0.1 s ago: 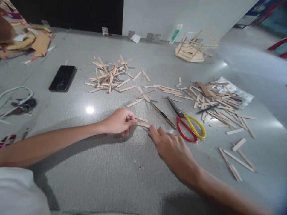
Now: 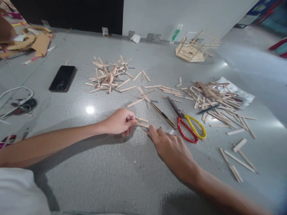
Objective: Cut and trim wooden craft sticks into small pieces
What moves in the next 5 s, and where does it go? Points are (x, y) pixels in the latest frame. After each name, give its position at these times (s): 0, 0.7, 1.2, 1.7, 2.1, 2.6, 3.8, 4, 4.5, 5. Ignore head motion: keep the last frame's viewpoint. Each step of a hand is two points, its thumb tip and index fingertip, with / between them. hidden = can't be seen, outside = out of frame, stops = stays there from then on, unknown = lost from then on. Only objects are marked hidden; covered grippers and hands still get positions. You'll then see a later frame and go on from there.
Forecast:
yellow utility knife: (157, 133) (156, 131) (157, 132) (155, 130) (154, 134) (146, 127) (154, 128) (159, 125) (159, 130) (157, 138)
notched wooden craft stick: (142, 125) (142, 125) (142, 126) (142, 125) (139, 122) (138, 120) (140, 125) (142, 132) (143, 129) (144, 136)
short plain wooden craft stick: (142, 119) (142, 119) (142, 119) (142, 119) (142, 119) (142, 119) (140, 118) (118, 114) stops
left hand: (138, 122)/(133, 128) (139, 123)/(132, 129) (140, 123)/(133, 130) (139, 122)/(134, 129) (137, 121)/(134, 130) (137, 119)/(133, 128) (142, 126)/(136, 131) (141, 135)/(138, 132) (136, 133)/(144, 128) (138, 141)/(154, 133)
right hand: (152, 134)/(152, 131) (161, 133)/(155, 134) (162, 136)/(155, 136) (156, 133)/(153, 132) (152, 133)/(146, 120) (148, 129)/(142, 119) (152, 129)/(146, 125) (158, 128)/(158, 133) (160, 134)/(164, 137) (158, 139)/(163, 139)

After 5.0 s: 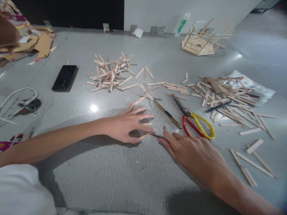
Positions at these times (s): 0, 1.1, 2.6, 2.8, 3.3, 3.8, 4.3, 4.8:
yellow utility knife: (161, 137) (163, 131) (156, 134) (156, 133) (154, 134) (156, 133) (168, 127) (179, 135)
slim gold and black craft knife: (168, 114) (168, 114) (168, 114) (168, 114) (168, 114) (168, 114) (168, 114) (162, 109)
notched wooden craft stick: (146, 136) (143, 124) (144, 133) (144, 133) (144, 134) (145, 133) (143, 137) (147, 133)
left hand: (141, 141)/(157, 132) (147, 137)/(148, 115) (148, 146)/(152, 123) (148, 147)/(151, 123) (148, 149)/(151, 123) (149, 150)/(151, 123) (146, 138)/(150, 122) (140, 124)/(140, 125)
right hand: (161, 139)/(167, 139) (162, 134)/(169, 136) (157, 136)/(164, 138) (157, 136)/(164, 138) (167, 136)/(163, 137) (162, 136)/(164, 138) (172, 132)/(172, 132) (171, 113)/(169, 115)

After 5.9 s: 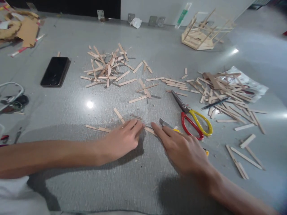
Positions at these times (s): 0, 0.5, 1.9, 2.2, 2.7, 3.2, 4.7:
slim gold and black craft knife: (155, 131) (158, 133) (162, 129) (170, 122) (168, 133) (166, 131) (151, 128)
left hand: (132, 134)/(138, 131) (132, 133)/(136, 134) (134, 131)/(134, 134) (133, 132)/(134, 134) (132, 132)/(133, 135) (132, 132)/(133, 135) (137, 131)/(138, 133)
right hand: (167, 138)/(153, 126) (168, 136)/(154, 126) (165, 134)/(165, 142) (168, 125)/(163, 123) (162, 129)/(154, 115) (163, 135)/(164, 115) (163, 130)/(158, 135)

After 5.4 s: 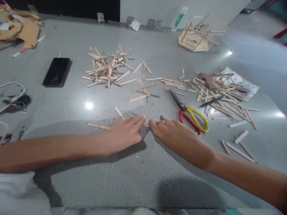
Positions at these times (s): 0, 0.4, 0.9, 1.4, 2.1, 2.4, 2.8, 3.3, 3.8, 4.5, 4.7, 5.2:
slim gold and black craft knife: (149, 125) (150, 126) (151, 127) (150, 127) (146, 121) (145, 122) (157, 127) (176, 136) (166, 124) (143, 120) (144, 120) (186, 130)
notched wooden craft stick: (147, 125) (147, 126) (147, 126) (147, 127) (147, 128) (147, 129) (143, 124) (142, 122) (142, 122) (145, 123) (145, 123) (163, 110)
left hand: (134, 130)/(134, 133) (133, 130)/(134, 135) (133, 130)/(134, 134) (141, 125)/(140, 128) (138, 124)/(141, 126) (138, 123)/(140, 126) (138, 122)/(137, 126) (138, 121)/(135, 128) (136, 121)/(135, 127) (135, 122)/(137, 126) (136, 122)/(137, 126) (157, 117)/(150, 121)
right hand: (162, 127)/(158, 131) (164, 128)/(158, 131) (166, 130)/(156, 130) (156, 128)/(155, 131) (148, 121)/(152, 127) (149, 121)/(154, 126) (160, 127)/(154, 130) (150, 127)/(148, 121) (156, 125)/(151, 129) (146, 120)/(152, 125) (148, 120)/(153, 126) (173, 126)/(170, 118)

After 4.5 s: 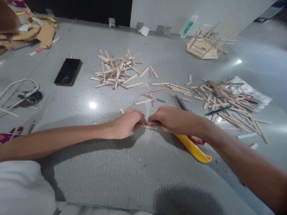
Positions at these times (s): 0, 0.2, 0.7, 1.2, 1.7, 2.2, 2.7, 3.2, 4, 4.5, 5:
slim gold and black craft knife: (148, 124) (148, 124) (193, 137) (204, 147) (197, 164) (187, 150) (214, 148) (207, 136) (152, 133) stops
notched wooden craft stick: (149, 127) (150, 126) (171, 115) (185, 141) (169, 140) (170, 139) (175, 143) (173, 139) (148, 128) stops
left hand: (139, 124)/(141, 128) (141, 124)/(141, 129) (165, 122)/(156, 125) (178, 146)/(167, 152) (176, 147)/(168, 148) (173, 151)/(167, 152) (173, 146)/(168, 152) (163, 133)/(155, 145) (147, 124)/(139, 133) stops
right hand: (150, 123)/(156, 129) (153, 124)/(157, 131) (180, 131)/(177, 123) (181, 141)/(174, 143) (173, 144)/(176, 143) (177, 139)/(177, 144) (186, 139)/(183, 150) (192, 135)/(191, 133) (165, 137)/(153, 126) stops

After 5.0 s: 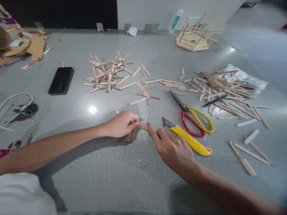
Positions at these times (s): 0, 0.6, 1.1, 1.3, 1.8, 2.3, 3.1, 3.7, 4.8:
slim gold and black craft knife: (148, 130) (152, 131) (156, 133) (150, 128) (147, 127) (147, 127) (148, 127) (154, 121) (149, 121)
notched wooden craft stick: (143, 127) (143, 127) (144, 125) (144, 126) (143, 126) (143, 126) (143, 126) (145, 117) (144, 115)
right hand: (162, 135)/(148, 126) (158, 136)/(147, 128) (159, 134)/(150, 126) (162, 132)/(151, 124) (158, 132)/(149, 124) (159, 132)/(149, 124) (162, 134)/(150, 123) (162, 129)/(153, 123) (158, 128)/(149, 116)

